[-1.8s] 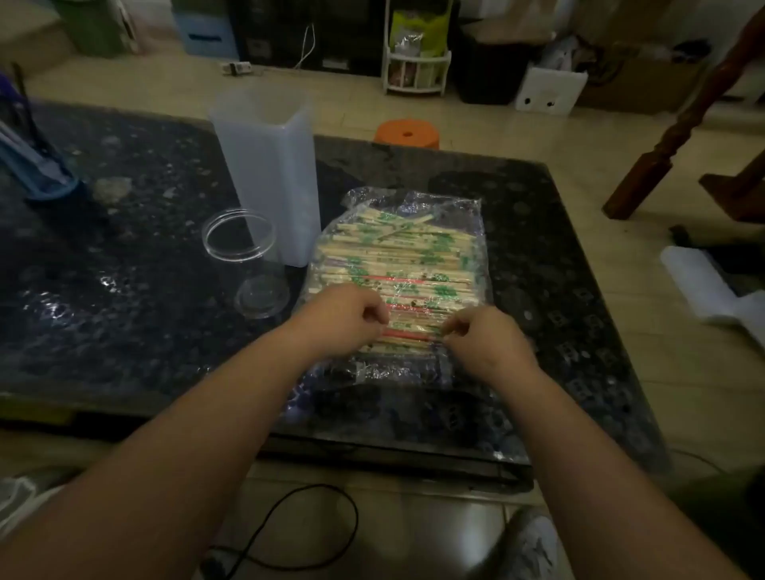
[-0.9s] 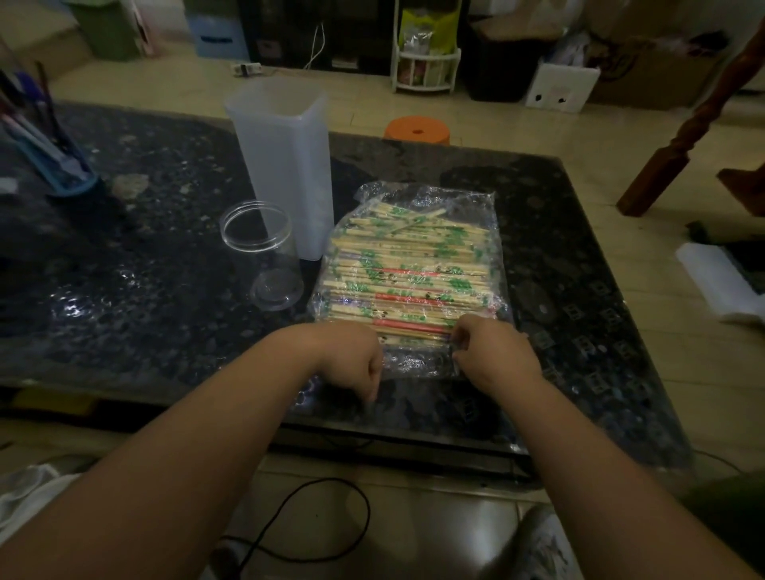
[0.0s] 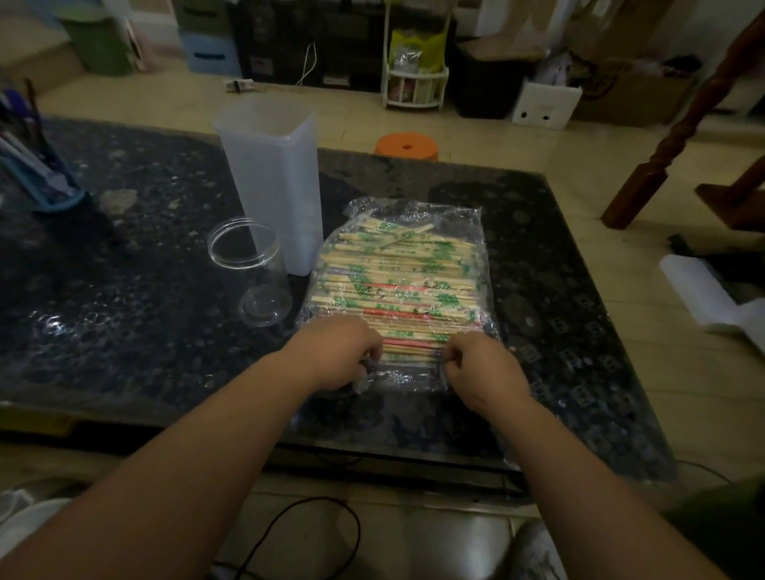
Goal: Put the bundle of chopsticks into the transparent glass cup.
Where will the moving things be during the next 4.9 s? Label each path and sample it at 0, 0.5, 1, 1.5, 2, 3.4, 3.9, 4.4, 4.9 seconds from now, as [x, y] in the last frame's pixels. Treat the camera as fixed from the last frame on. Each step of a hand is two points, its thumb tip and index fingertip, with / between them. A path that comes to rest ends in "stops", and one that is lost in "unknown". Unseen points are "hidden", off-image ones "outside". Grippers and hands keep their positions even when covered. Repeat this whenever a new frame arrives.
clear round cup: [252, 273] [252, 273] [252, 273] [252, 273] [252, 273] [252, 273] [252, 273] [254, 274] [289, 261]
bundle of wrapped chopsticks: hidden hidden hidden hidden hidden [403, 361] [399, 359] [388, 288] [502, 245]
left hand: [359, 365]/[376, 357] [367, 385]/[375, 355] [359, 380]/[366, 359] [360, 378]/[370, 347] [373, 348]/[367, 343] [328, 303]/[346, 287] [312, 286]/[325, 266] [269, 245]/[193, 211] [323, 281]/[267, 217]
right hand: [451, 359]/[445, 363] [454, 395]/[449, 397] [438, 386]/[430, 388] [425, 384]/[422, 376] [431, 337]/[431, 343] [396, 358]/[375, 336] [382, 348]/[371, 325] [371, 295]/[410, 311] [473, 220]/[464, 236]

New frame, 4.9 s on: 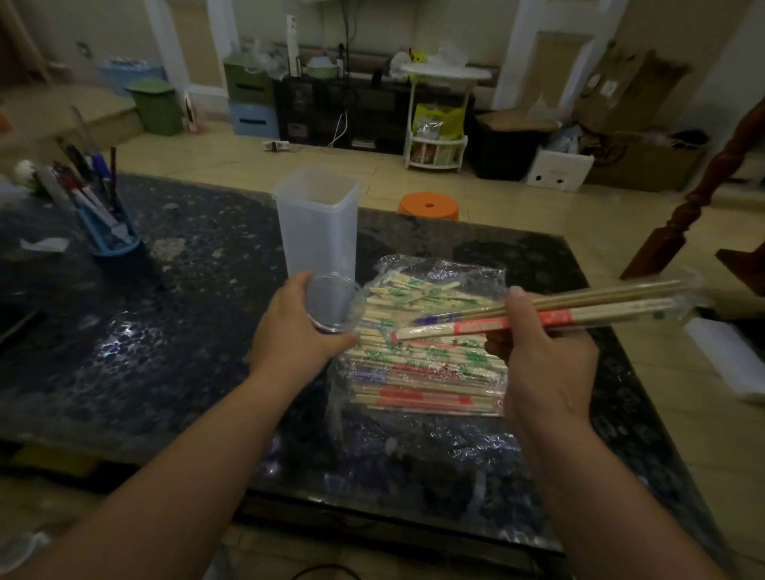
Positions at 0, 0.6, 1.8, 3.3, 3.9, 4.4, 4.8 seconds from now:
clear round cup: [325, 313] [362, 327] [338, 324] [341, 323] [343, 327] stops
bundle of wrapped chopsticks: [540, 315] [451, 345] [377, 321] [381, 323] [381, 327] hidden hidden
bundle of wrapped chopsticks: hidden hidden [427, 401] [424, 410] [527, 331] [443, 341] [407, 339]
left hand: [361, 336]/[312, 274] [393, 364]/[376, 275] [377, 347]/[341, 263] [379, 348]/[345, 268] [371, 347]/[342, 271] [379, 353]/[358, 276] [376, 356]/[360, 275]
right hand: [511, 289]/[503, 303] [425, 335]/[433, 323] [405, 452]/[406, 458] [408, 419]/[409, 406] [519, 294]/[500, 322] [459, 314]/[461, 318] [491, 311]/[484, 312]

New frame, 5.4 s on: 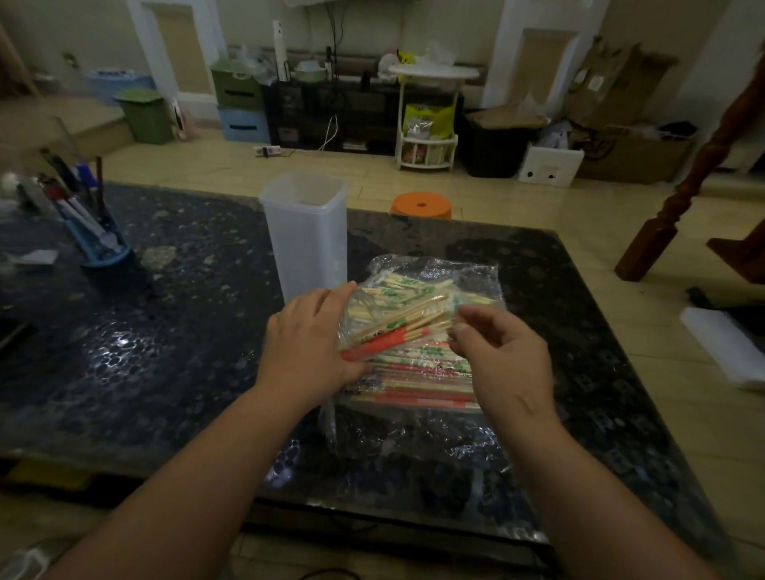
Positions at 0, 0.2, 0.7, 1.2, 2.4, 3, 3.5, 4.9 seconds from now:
bundle of wrapped chopsticks: [382, 341] [381, 339] [374, 333] [373, 334] [371, 327] [371, 328] hidden hidden
bundle of wrapped chopsticks: hidden hidden hidden [422, 395] [422, 404] [467, 350] [460, 329] [389, 339]
left hand: [373, 359]/[350, 276] [374, 353]/[347, 273] [371, 353]/[340, 272] [370, 354]/[339, 273] [365, 350]/[328, 271] [365, 351]/[329, 273] [372, 356]/[348, 278] [374, 360]/[353, 278]
right hand: [458, 324]/[455, 306] [454, 326]/[454, 300] [407, 421]/[408, 427] [419, 420]/[412, 367] [417, 411]/[410, 397] [444, 308]/[447, 325] [421, 330]/[420, 317] [454, 319]/[456, 304]

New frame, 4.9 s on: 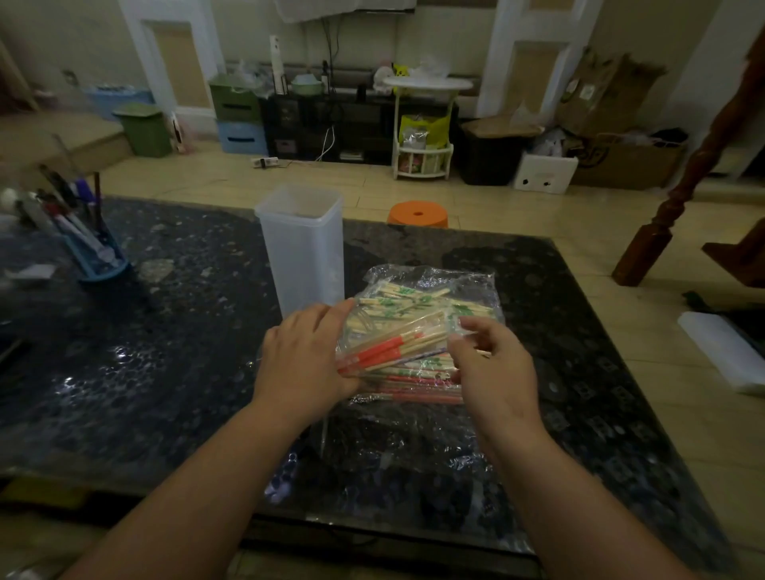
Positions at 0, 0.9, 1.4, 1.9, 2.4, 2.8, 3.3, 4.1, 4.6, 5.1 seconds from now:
clear round cup: [338, 348] [329, 345] [327, 345] [329, 346] [331, 347] [332, 348] [333, 349] [330, 343] stops
bundle of wrapped chopsticks: [385, 350] [373, 340] [372, 338] [373, 340] [375, 342] [376, 343] [377, 343] [370, 335] [366, 331] [366, 338]
bundle of wrapped chopsticks: hidden hidden hidden hidden [418, 417] [420, 426] [423, 437] [420, 416] [429, 374] [458, 350]
left hand: [371, 371]/[348, 290] [363, 367]/[335, 288] [362, 370]/[334, 287] [365, 370]/[335, 288] [365, 372]/[337, 289] [367, 372]/[339, 290] [367, 373]/[340, 290] [362, 368]/[330, 287] [361, 352]/[322, 285] [360, 369]/[330, 285]
right hand: [450, 329]/[452, 314] [428, 371]/[425, 377] [394, 456]/[392, 389] [422, 428]/[411, 385] [421, 428]/[407, 393] [413, 427]/[397, 395] [424, 428]/[407, 409] [406, 448]/[407, 421] [400, 376]/[416, 368] [436, 313]/[440, 328]

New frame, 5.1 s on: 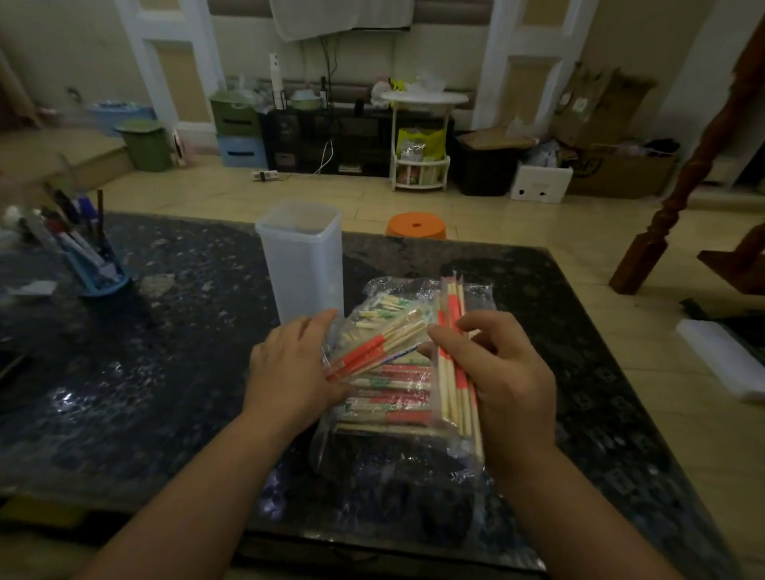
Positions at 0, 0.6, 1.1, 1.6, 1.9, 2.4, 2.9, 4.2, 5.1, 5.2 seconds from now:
bundle of wrapped chopsticks: [455, 365] [506, 342] [435, 353] [419, 353] [402, 358] [391, 363] [383, 357] [378, 354] stops
left hand: [360, 383]/[330, 300] [365, 383]/[338, 304] [370, 382]/[344, 305] [366, 386]/[351, 304] [368, 386]/[349, 305] [369, 386]/[350, 305] [370, 382]/[344, 303] [366, 387]/[339, 304] stops
right hand: [434, 328]/[438, 343] [474, 300]/[474, 305] [424, 339]/[430, 331] [486, 318]/[468, 320] [452, 327]/[475, 321] [457, 336]/[470, 316] [444, 330]/[454, 301] [421, 441]/[408, 409] [413, 452]/[405, 423] [406, 462]/[397, 427]

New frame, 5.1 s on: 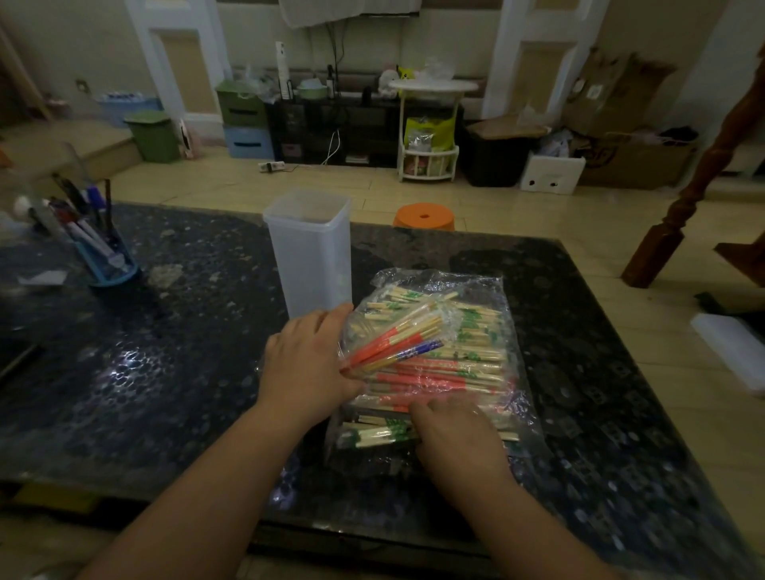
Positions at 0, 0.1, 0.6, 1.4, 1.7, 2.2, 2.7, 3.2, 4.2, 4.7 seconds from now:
bundle of wrapped chopsticks: [427, 434] [424, 431] [447, 359] [511, 339] [471, 346] [451, 354] [414, 354] [400, 361] [386, 343] [386, 344]
left hand: [374, 380]/[348, 295] [372, 378]/[347, 295] [375, 373]/[343, 294] [375, 377]/[349, 294] [378, 382]/[360, 298] [377, 379]/[360, 298] [381, 379]/[362, 298] [382, 380]/[364, 299] [370, 377]/[341, 293] [370, 378]/[343, 293]
right hand: [423, 445]/[414, 416] [415, 456]/[406, 420] [432, 351]/[444, 344] [476, 300]/[459, 308] [436, 342]/[447, 338] [458, 334]/[477, 330] [475, 326]/[492, 310] [448, 339]/[459, 302] [414, 452]/[396, 410] [434, 442]/[420, 400]

